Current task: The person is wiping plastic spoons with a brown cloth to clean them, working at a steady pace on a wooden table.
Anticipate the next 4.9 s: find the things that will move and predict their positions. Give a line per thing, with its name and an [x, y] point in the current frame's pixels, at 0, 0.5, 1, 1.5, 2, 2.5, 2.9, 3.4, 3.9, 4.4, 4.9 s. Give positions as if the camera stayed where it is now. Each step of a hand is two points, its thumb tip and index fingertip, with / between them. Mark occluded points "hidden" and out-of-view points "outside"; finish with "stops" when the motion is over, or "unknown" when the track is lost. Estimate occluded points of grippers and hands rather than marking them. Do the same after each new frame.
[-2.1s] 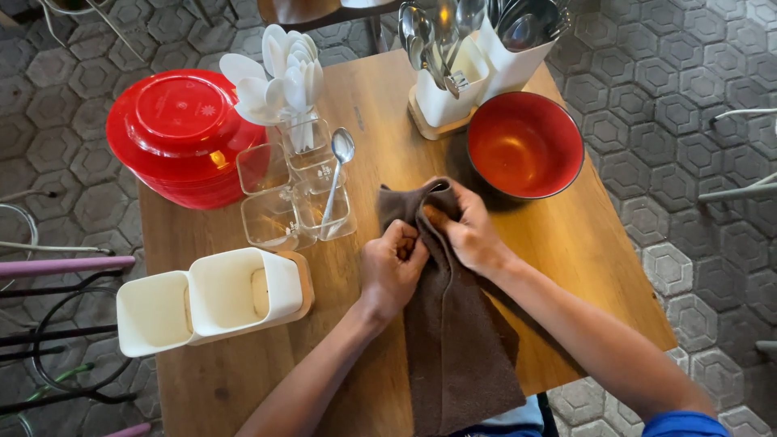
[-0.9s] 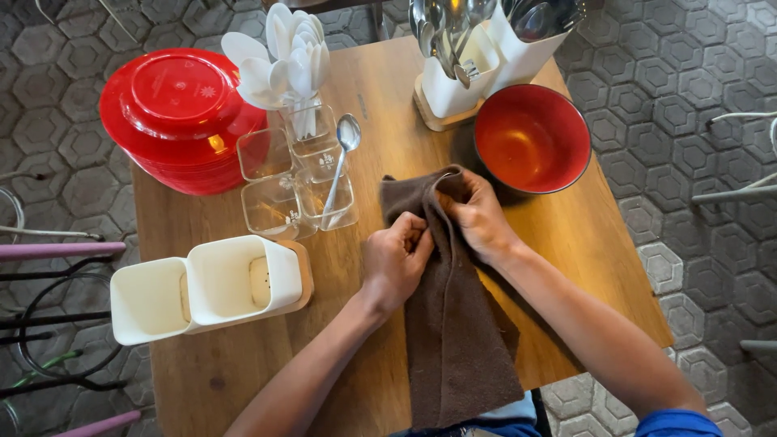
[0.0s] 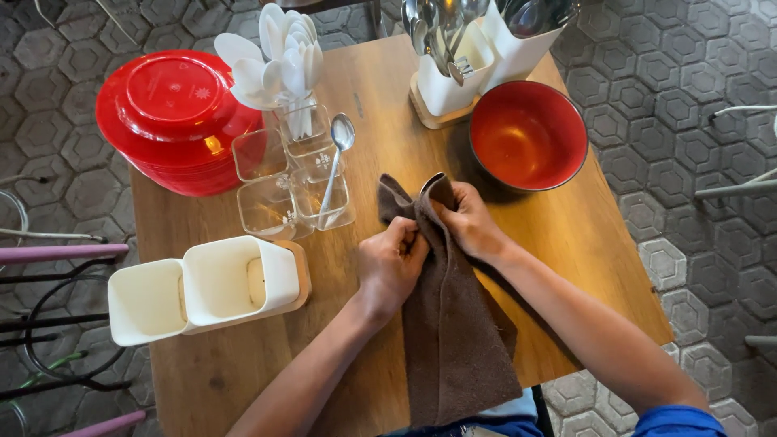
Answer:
long metal spoon: hidden [427, 222] [424, 215] [421, 207] [422, 207] [424, 209] [427, 212] [420, 206] [428, 211] [420, 208] [420, 208]
right hand: [422, 206]/[427, 211] [436, 184]/[433, 187] [424, 187]/[428, 212] [417, 203]/[418, 202] [424, 200]/[430, 220] [425, 197]/[424, 183] [434, 183]/[436, 208] [420, 200]/[423, 186] [439, 177]/[440, 210] [420, 196]/[423, 198] [420, 195]/[423, 191]

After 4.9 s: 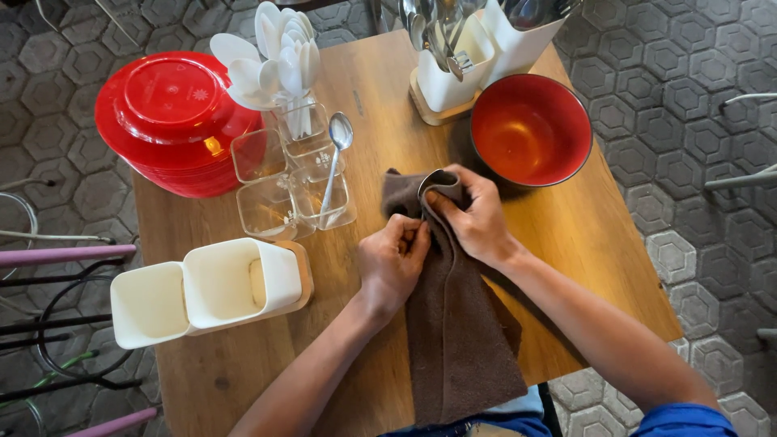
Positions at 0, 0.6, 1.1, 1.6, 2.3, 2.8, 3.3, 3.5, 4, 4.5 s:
left hand: [425, 225]/[420, 233] [429, 228]/[424, 234] [428, 227]/[426, 235] [434, 233]/[428, 236] [431, 227]/[432, 214] [417, 228]/[425, 217] [429, 225]/[432, 217] [427, 225]/[428, 218] [431, 228]/[434, 224] [431, 228]/[434, 225]
right hand: [422, 192]/[425, 189] [433, 188]/[435, 208] [441, 176]/[439, 199] [448, 172]/[441, 201] [447, 172]/[443, 191] [430, 190]/[437, 192] [455, 164]/[452, 186] [434, 182]/[439, 189] [451, 160]/[434, 176] [450, 161]/[430, 177]

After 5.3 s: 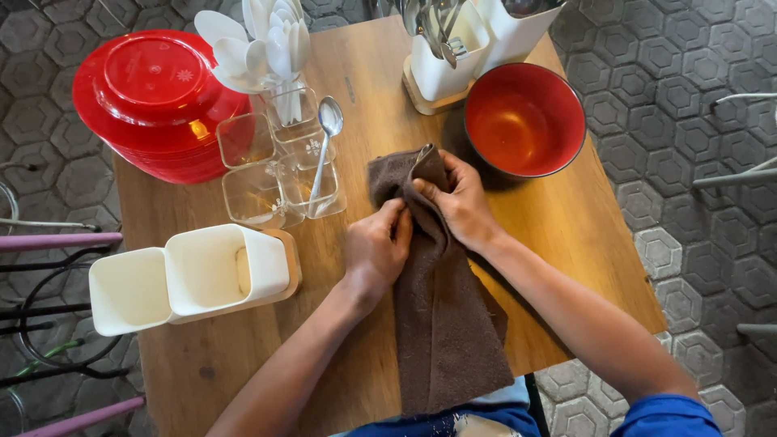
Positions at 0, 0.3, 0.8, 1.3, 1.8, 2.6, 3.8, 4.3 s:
brown cloth: [446, 294] [444, 291] [446, 291] [445, 292] [444, 295] [443, 295] [447, 299] [443, 314]
long metal spoon: hidden hidden hidden hidden [422, 171] [416, 193] [438, 174] [414, 209]
left hand: [406, 211]/[408, 209] [413, 222]/[417, 217] [416, 216]/[419, 216] [413, 216]/[416, 217] [404, 213]/[411, 216] [410, 209]/[419, 207] [408, 214]/[414, 205] [405, 227]/[403, 193]
right hand: [408, 182]/[417, 171] [436, 157]/[435, 179] [439, 151]/[426, 176] [445, 172]/[430, 181] [418, 190]/[420, 196] [428, 166]/[427, 172] [432, 180]/[435, 193] [412, 214]/[412, 225]

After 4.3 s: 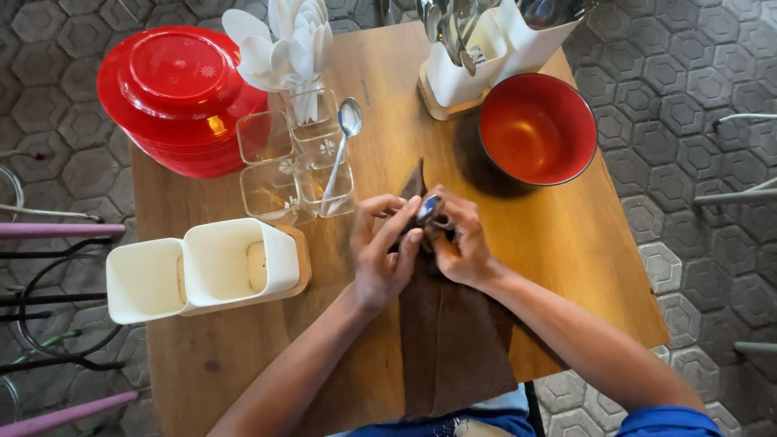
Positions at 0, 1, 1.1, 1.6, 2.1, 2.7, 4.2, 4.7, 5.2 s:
brown cloth: [452, 318] [450, 325] [447, 325] [436, 305] [439, 302] [437, 300] [443, 287] [445, 319] [442, 312]
long metal spoon: [426, 214] [401, 211] [388, 212] [263, 168] [345, 142] [340, 160] stops
long metal spoon: hidden hidden hidden hidden hidden hidden [457, 9] [509, 278] [436, 246]
left hand: [418, 231]/[416, 198] [413, 215]/[416, 218] [402, 212]/[412, 215] [272, 153]/[283, 146] [341, 155]/[340, 128] [371, 160]/[317, 119] outside [480, 180]/[496, 136] [411, 193]/[415, 165]
right hand: [424, 218]/[423, 229] [413, 225]/[411, 225] [408, 231]/[403, 221] [413, 205]/[416, 223] [411, 201]/[413, 223] [425, 185]/[423, 212] [443, 163]/[435, 191] [454, 164]/[438, 161] [439, 174]/[414, 166]

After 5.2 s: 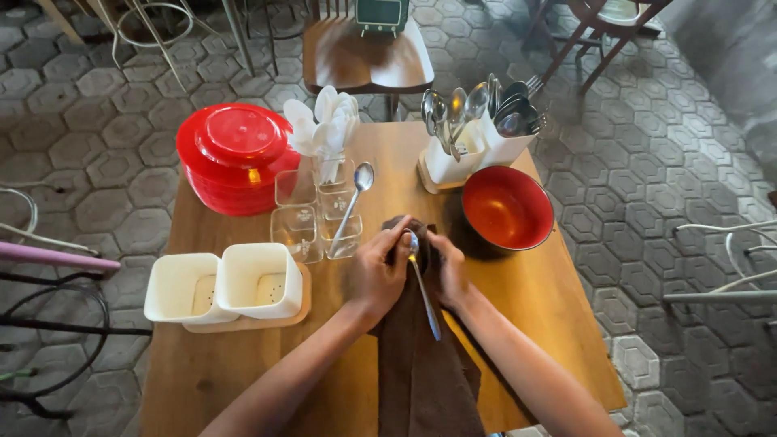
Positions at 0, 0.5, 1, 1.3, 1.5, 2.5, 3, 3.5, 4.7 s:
left hand: [406, 239]/[411, 217] [398, 239]/[402, 214] [416, 271]/[399, 218] [416, 276]/[401, 220] [421, 286]/[408, 222] [419, 290]/[413, 223] [420, 291]/[415, 226] [424, 289]/[414, 227] [431, 279]/[421, 234]
right hand: [429, 232]/[409, 224] [399, 236]/[401, 243] [422, 236]/[421, 236] [415, 248]/[411, 248] [416, 251]/[432, 229] [424, 244]/[422, 234] [427, 247]/[422, 236] [417, 251]/[420, 235] [434, 247]/[426, 241]

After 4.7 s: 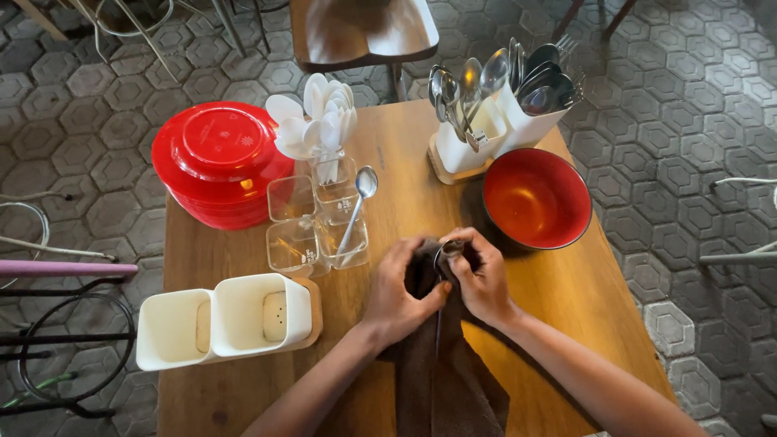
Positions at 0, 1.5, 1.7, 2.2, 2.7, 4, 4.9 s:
left hand: [450, 288]/[435, 238] [440, 272]/[433, 276] [439, 272]/[427, 278] [441, 271]/[435, 261] [440, 269]/[433, 259] [440, 274]/[437, 274] [442, 276]/[437, 273]
right hand: [451, 251]/[441, 244] [436, 244]/[434, 240] [443, 240]/[434, 240] [438, 243]/[432, 237] [441, 244]/[436, 237] [429, 249]/[433, 239] [446, 242]/[441, 245]

